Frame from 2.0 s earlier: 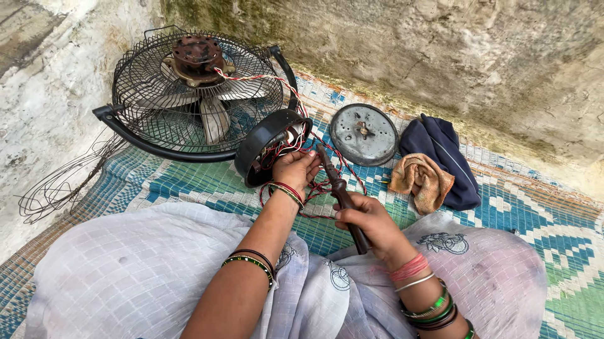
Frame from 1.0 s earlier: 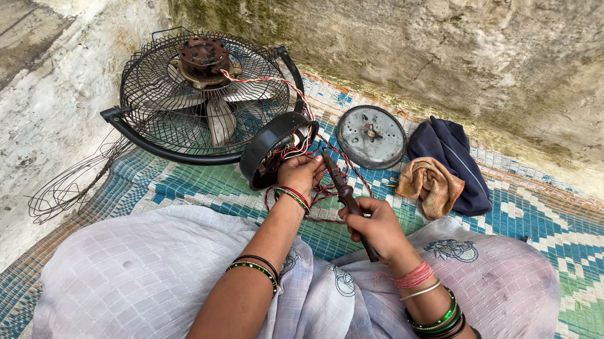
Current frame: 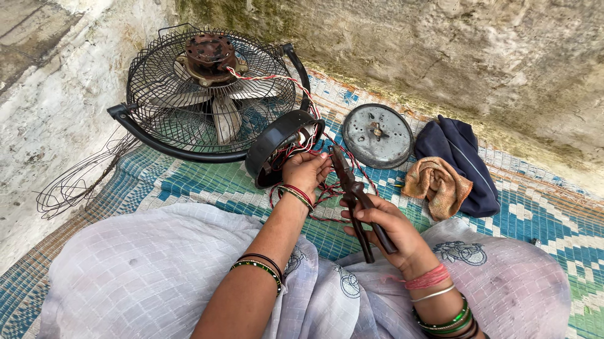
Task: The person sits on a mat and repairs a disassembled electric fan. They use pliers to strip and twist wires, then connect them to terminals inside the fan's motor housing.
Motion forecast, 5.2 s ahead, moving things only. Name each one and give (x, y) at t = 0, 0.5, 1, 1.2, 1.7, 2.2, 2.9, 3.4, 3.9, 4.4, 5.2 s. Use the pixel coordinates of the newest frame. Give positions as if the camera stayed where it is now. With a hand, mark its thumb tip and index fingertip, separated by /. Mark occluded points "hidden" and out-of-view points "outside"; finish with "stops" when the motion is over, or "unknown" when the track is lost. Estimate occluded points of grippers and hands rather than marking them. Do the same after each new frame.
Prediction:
right hand: (360, 214)/(354, 209) (368, 225)/(357, 214) (367, 223)/(355, 212) (365, 225)/(354, 213) (365, 223)/(354, 213) (365, 224)/(354, 212) (364, 227)/(355, 218) (351, 233)/(353, 229) (361, 228)/(358, 223) (359, 226)/(347, 215) (348, 220)/(346, 220)

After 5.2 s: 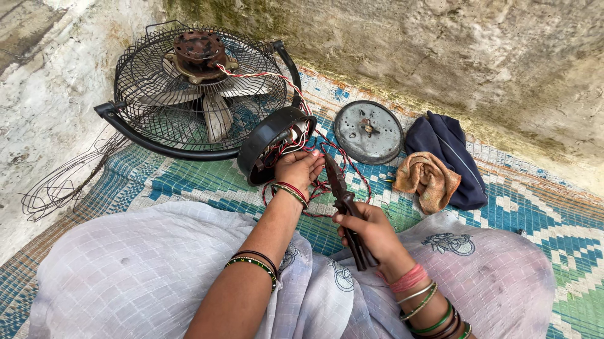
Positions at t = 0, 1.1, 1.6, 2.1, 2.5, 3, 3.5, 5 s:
rusty dark-handled pliers: (346, 202) (347, 202) (353, 200) stops
right hand: (339, 218)/(337, 217) (341, 217)/(339, 217) (347, 219)/(347, 217) (360, 218)/(351, 211) (354, 223)/(351, 221) stops

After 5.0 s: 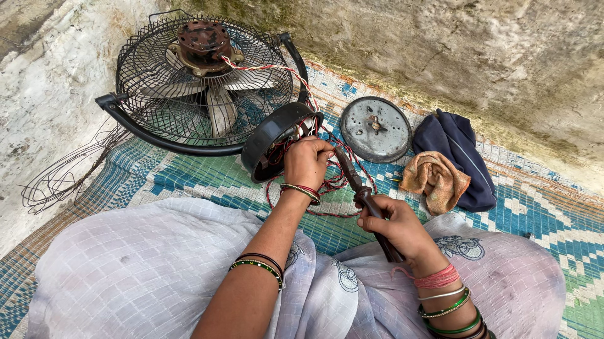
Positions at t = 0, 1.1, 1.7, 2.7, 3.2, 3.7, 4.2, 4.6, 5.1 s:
rusty dark-handled pliers: (365, 198) (366, 198) (366, 199) (388, 187) (452, 180) (373, 194) (375, 196) (375, 196) (377, 189)
right hand: (360, 223)/(363, 219) (361, 223)/(362, 218) (363, 224)/(362, 217) (408, 202)/(407, 191) (445, 206)/(440, 200) (375, 223)/(373, 219) (374, 227)/(377, 222) (375, 226)/(379, 222) (395, 219)/(383, 202)

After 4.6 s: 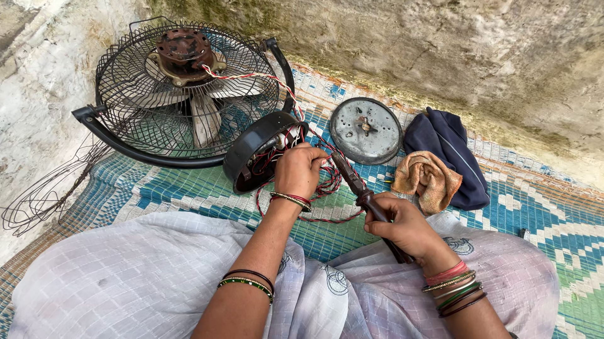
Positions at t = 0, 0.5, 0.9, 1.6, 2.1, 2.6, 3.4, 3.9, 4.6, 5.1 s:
rusty dark-handled pliers: (366, 200) (368, 192) (372, 179) (404, 168) (361, 191) (359, 194) (365, 192) (369, 192) (364, 196) (361, 198)
left hand: (322, 161)/(326, 155) (321, 162)/(324, 164) (318, 163)/(321, 159) (314, 153)/(317, 147) (320, 154)/(321, 149) (322, 154)/(321, 150) (324, 155)/(324, 151) stops
right hand: (368, 230)/(371, 226) (387, 222)/(374, 205) (393, 193)/(382, 185) (405, 190)/(405, 182) (365, 225)/(366, 217) (358, 226)/(361, 218) (366, 215)/(370, 203) (360, 203)/(370, 193) (356, 213)/(367, 199) (368, 217)/(368, 213)

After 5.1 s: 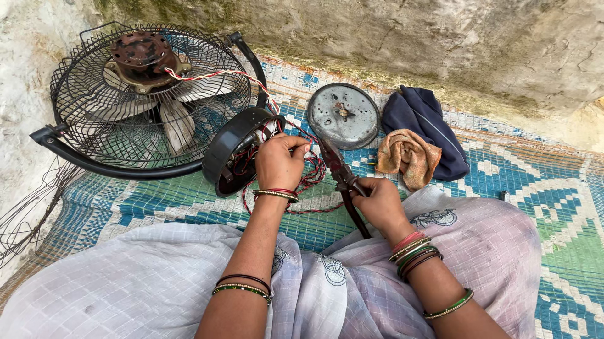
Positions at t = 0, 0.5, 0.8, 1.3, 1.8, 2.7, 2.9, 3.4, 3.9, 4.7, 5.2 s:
rusty dark-handled pliers: (345, 182) (333, 185) (336, 186) (341, 188) (355, 183) (362, 162) (361, 157) (356, 154) (381, 141) (349, 171) (346, 171)
red and black twisted wires: (314, 171) (310, 175) (311, 175) (311, 173) (309, 175) (306, 172) (304, 176) (298, 173) (295, 175) (302, 168) (302, 169)
left hand: (308, 146)/(305, 143) (307, 148)/(305, 145) (308, 147)/(304, 145) (306, 147)/(303, 146) (310, 153)/(307, 147) (307, 157)/(308, 153) (310, 153)/(310, 149) (305, 150)/(305, 146) (307, 130)/(308, 128) (312, 137)/(311, 134) (312, 139)/(310, 137)
right hand: (355, 200)/(354, 196) (342, 212)/(341, 201) (343, 213)/(343, 201) (344, 214)/(351, 201) (362, 203)/(371, 191) (382, 170)/(371, 163) (369, 170)/(371, 155) (376, 160)/(367, 150) (384, 156)/(390, 155) (354, 195)/(356, 182) (352, 194)/(355, 183)

